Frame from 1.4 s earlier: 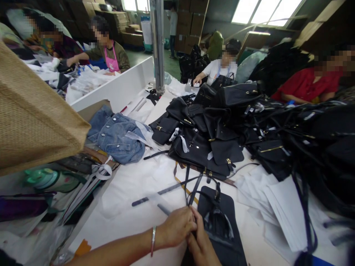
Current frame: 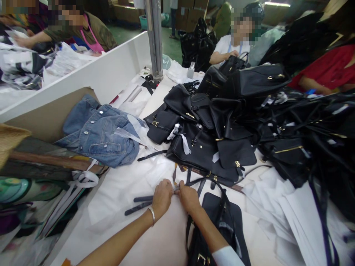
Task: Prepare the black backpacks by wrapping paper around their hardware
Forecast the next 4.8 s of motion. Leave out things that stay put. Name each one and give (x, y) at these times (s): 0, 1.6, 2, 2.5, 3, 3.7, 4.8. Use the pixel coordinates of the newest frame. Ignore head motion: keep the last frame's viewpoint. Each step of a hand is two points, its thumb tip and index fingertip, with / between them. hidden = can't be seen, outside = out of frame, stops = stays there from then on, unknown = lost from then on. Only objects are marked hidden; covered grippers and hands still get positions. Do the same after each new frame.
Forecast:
black backpack with gold zipper: (216, 240) hidden hidden outside outside outside outside
plastic-sleeved black straps: (166, 193) hidden outside outside outside outside (211, 262)

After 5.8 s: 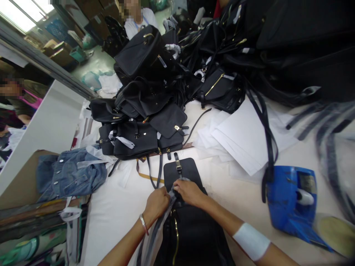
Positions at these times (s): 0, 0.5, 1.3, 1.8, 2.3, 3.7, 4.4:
black backpack with gold zipper: (191, 225) (192, 225) (192, 225) (190, 210) (189, 214) (189, 214) (188, 224)
plastic-sleeved black straps: (158, 222) (161, 218) (159, 229) (148, 225) (148, 187) (159, 195) (159, 195)
small white wrapping paper: hidden hidden hidden hidden hidden (162, 213) (127, 248)
left hand: (165, 195)/(166, 198) (168, 193)/(170, 196) (175, 192)/(175, 195) (166, 195)/(167, 196) (146, 204)/(149, 215) (156, 219)/(166, 210) (122, 241)/(132, 231)
right hand: (175, 188)/(173, 188) (185, 188)/(184, 189) (170, 217)/(171, 216) (155, 206)/(155, 206) (184, 169)/(179, 178) (163, 245)/(160, 236) (147, 240)/(156, 234)

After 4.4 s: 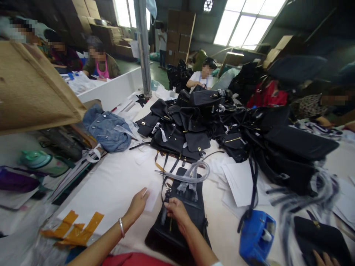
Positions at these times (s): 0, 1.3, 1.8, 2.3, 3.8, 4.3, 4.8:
small white wrapping paper: (150, 198) (172, 205) (174, 202) (173, 201) (180, 197) (185, 198) (187, 199)
left hand: (152, 190)/(154, 190) (175, 198)/(180, 195) (176, 195)/(180, 191) (178, 196)/(179, 192) (182, 197)/(182, 198) (181, 205)/(186, 200) (182, 207)/(189, 202)
right hand: (164, 202)/(167, 203) (179, 192)/(177, 193) (179, 190)/(179, 188) (178, 190)/(178, 189) (185, 195)/(183, 199) (187, 198)/(187, 202) (212, 205)/(206, 207)

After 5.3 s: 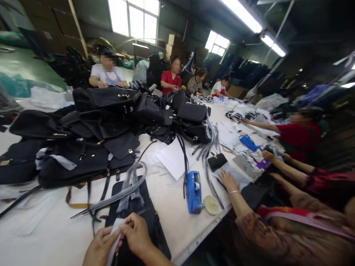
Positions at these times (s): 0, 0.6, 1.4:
small white wrapping paper: (115, 236) (116, 240) (113, 244)
left hand: (124, 229)/(118, 228) (124, 234)/(120, 234) (121, 235)/(117, 235)
right hand: (120, 229)/(121, 228) (200, 200)/(201, 207) (200, 210)/(202, 217)

